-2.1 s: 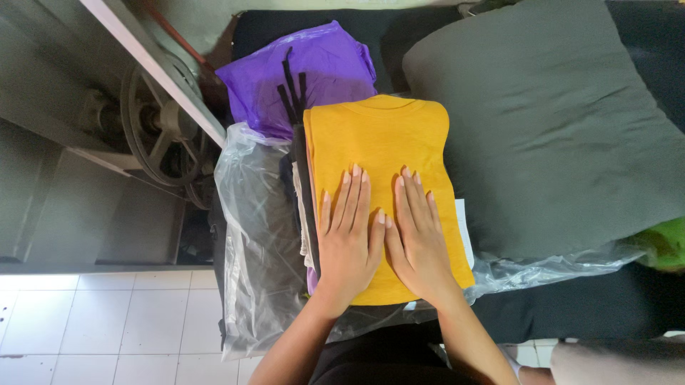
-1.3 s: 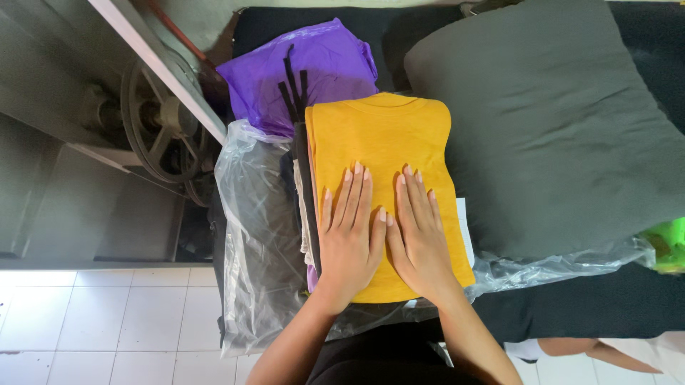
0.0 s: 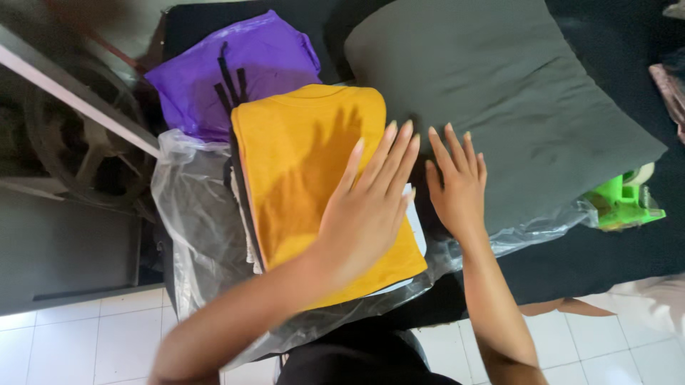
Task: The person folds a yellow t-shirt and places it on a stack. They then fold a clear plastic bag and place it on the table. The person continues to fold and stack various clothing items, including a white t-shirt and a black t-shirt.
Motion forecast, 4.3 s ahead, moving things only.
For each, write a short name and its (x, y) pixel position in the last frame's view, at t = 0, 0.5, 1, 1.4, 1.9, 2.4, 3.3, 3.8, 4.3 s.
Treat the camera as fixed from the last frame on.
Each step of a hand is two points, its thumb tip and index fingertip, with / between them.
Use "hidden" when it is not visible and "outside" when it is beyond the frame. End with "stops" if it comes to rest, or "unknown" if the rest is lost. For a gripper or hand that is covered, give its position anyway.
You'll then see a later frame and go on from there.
stack of folded clothes with yellow t-shirt on top: (321, 195) (321, 195) (321, 195) (321, 195) (321, 195) (321, 195) (321, 195) (321, 195) (300, 254)
folded dark gray blanket: (503, 107) (501, 96) (507, 59) (511, 71) (490, 114) stops
left hand: (404, 197)/(407, 149) (412, 170)/(398, 115) (410, 175)/(395, 119) (410, 183)/(402, 126) (296, 220)/(289, 175) (235, 322)/(239, 298) (202, 366)/(247, 326) (210, 322)/(246, 302) (235, 302)/(252, 267)
right hand: (429, 165)/(433, 131) (411, 162)/(418, 119) (398, 89)/(413, 47) (423, 151)/(438, 116) (417, 226)/(422, 195) (425, 290)/(434, 260) (444, 298)/(412, 283) (427, 277)/(389, 270) (407, 252)/(375, 241)

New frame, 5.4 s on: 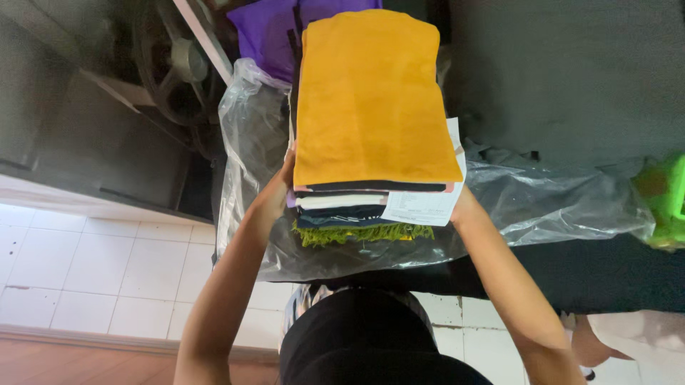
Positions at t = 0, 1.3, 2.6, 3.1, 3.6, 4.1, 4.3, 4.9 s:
stack of folded clothes with yellow t-shirt on top: (374, 120) (384, 128) (373, 57) (379, 63) (386, 40) (385, 32) (385, 24) (387, 8)
clear plastic bag: (439, 244) (408, 241) (354, 186) (387, 200) (387, 179) stops
left hand: (293, 148)/(313, 146) (342, 269)/(327, 237) (341, 240)/(339, 217) (352, 207)/(353, 191) (348, 201)/(354, 190) (346, 201)/(353, 188) (348, 208)/(352, 195) (333, 179)/(332, 160)
right hand: (430, 151)/(406, 150) (360, 220)/(323, 217) (360, 115)/(321, 109) (352, 152)/(319, 146) (364, 120)/(328, 125) (367, 109)/(329, 114) (366, 104)/(330, 109) (362, 108)/(322, 102)

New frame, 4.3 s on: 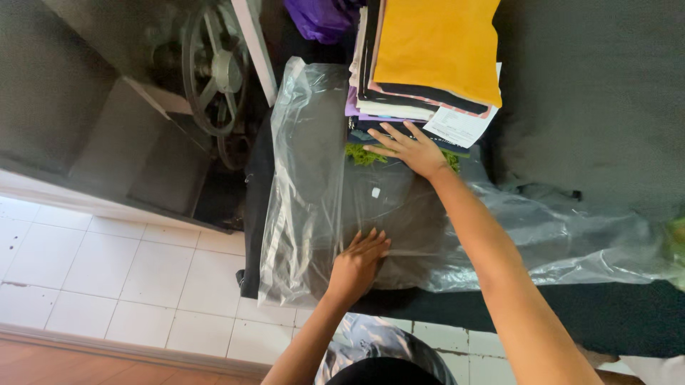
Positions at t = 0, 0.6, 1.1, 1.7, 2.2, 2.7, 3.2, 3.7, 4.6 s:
stack of folded clothes with yellow t-shirt on top: (428, 60) (431, 25) (437, 13) (424, 27) (466, 31) (454, 174) stops
clear plastic bag: (428, 230) (431, 238) (421, 243) (418, 247) (448, 247) (453, 257) (438, 263) (407, 267) (388, 255)
left hand: (382, 254)/(387, 241) (372, 229)/(370, 206) (351, 110)/(347, 84) (366, 194)/(375, 177) (351, 240)/(361, 225) (325, 259)/(346, 240) (285, 273)/(314, 253) (235, 226)/(244, 214) (347, 190)/(321, 168)
right hand: (402, 141)/(365, 145) (398, 146)/(360, 139) (384, 145)/(363, 133) (385, 141)/(364, 130) (417, 146)/(395, 123) (464, 191)/(437, 159) (455, 189)/(448, 179) (433, 231)/(454, 196) (444, 253)/(456, 221)

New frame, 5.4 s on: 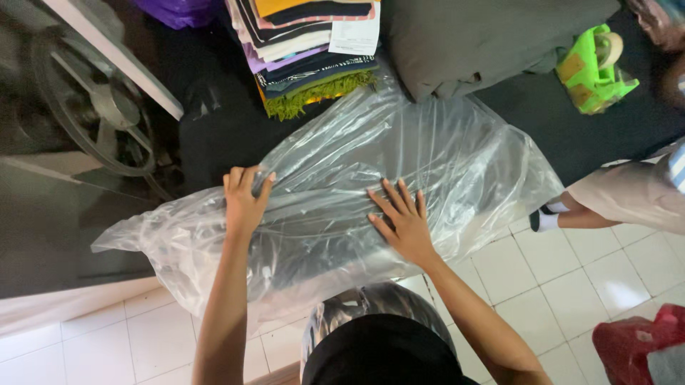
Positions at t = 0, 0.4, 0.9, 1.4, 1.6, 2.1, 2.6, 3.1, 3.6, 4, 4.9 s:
clear plastic bag: (342, 203) (350, 203) (343, 194) (350, 196) (342, 191) (333, 182) (324, 193) (328, 194) (359, 191) (343, 200) (327, 198)
left hand: (272, 178)/(261, 167) (305, 169)/(297, 146) (285, 182)/(274, 157) (330, 181)/(313, 149) (338, 168)/(322, 136) (320, 173)/(310, 156) (341, 246)/(337, 224) (358, 248)/(336, 216) (334, 278)/(306, 251) (336, 276)/(344, 245) (264, 199)/(251, 194)
right hand: (373, 220)/(373, 192) (396, 158)/(405, 128) (387, 186)/(398, 161) (471, 151)/(483, 148) (461, 153)/(490, 132) (364, 237)/(361, 207) (371, 239)/(372, 204) (402, 251)/(375, 238) (418, 227)/(390, 207) (426, 240)/(403, 220) (454, 178)/(453, 190)

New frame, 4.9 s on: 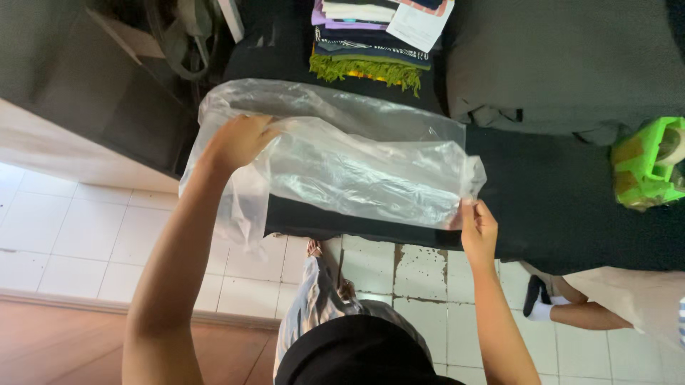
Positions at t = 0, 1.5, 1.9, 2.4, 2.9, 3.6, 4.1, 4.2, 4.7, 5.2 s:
clear plastic bag: (337, 160) (332, 165) (355, 179) (364, 184) (367, 184) (381, 167) (374, 168) (375, 168) (373, 161) (362, 165)
left hand: (279, 131)/(271, 123) (288, 212)/(232, 178) (273, 234)/(239, 198) (303, 223)/(291, 181) (199, 220)/(191, 203) (213, 189)/(197, 170) (189, 180)/(200, 159) (201, 185)/(205, 155) (206, 180)/(203, 187) (187, 157)/(194, 172)
right hand: (466, 203)/(459, 213) (349, 124)/(356, 99) (387, 155)/(391, 139) (404, 181)/(407, 150) (351, 224)/(335, 210) (377, 229)/(346, 206) (351, 236)/(340, 200) (353, 236)/(340, 199) (373, 177)/(382, 161) (357, 165)/(375, 167)

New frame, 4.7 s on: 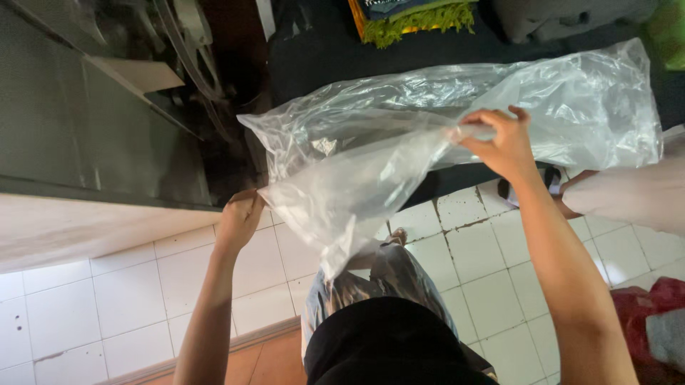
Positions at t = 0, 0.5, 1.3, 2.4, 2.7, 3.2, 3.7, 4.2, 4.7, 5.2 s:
clear plastic bag: (449, 126) (448, 133) (440, 141) (441, 159) (443, 158) (438, 156) (436, 156) (447, 148) (458, 133) (428, 149)
left hand: (263, 199)/(261, 207) (246, 180)/(254, 194) (240, 223)/(242, 224) (214, 163)/(236, 155) (232, 130)/(237, 124) (237, 136)/(231, 139) (247, 172)/(247, 163) (227, 164)/(232, 162) (302, 158)/(287, 132) (436, 124)/(431, 98)
right hand: (456, 142)/(461, 123) (441, 135)/(459, 132) (430, 192)/(432, 149) (422, 165)/(425, 129) (376, 171)/(367, 138) (378, 178)/(369, 149) (376, 175)/(367, 147) (351, 168)/(344, 134) (454, 154)/(462, 134) (561, 192)/(598, 194)

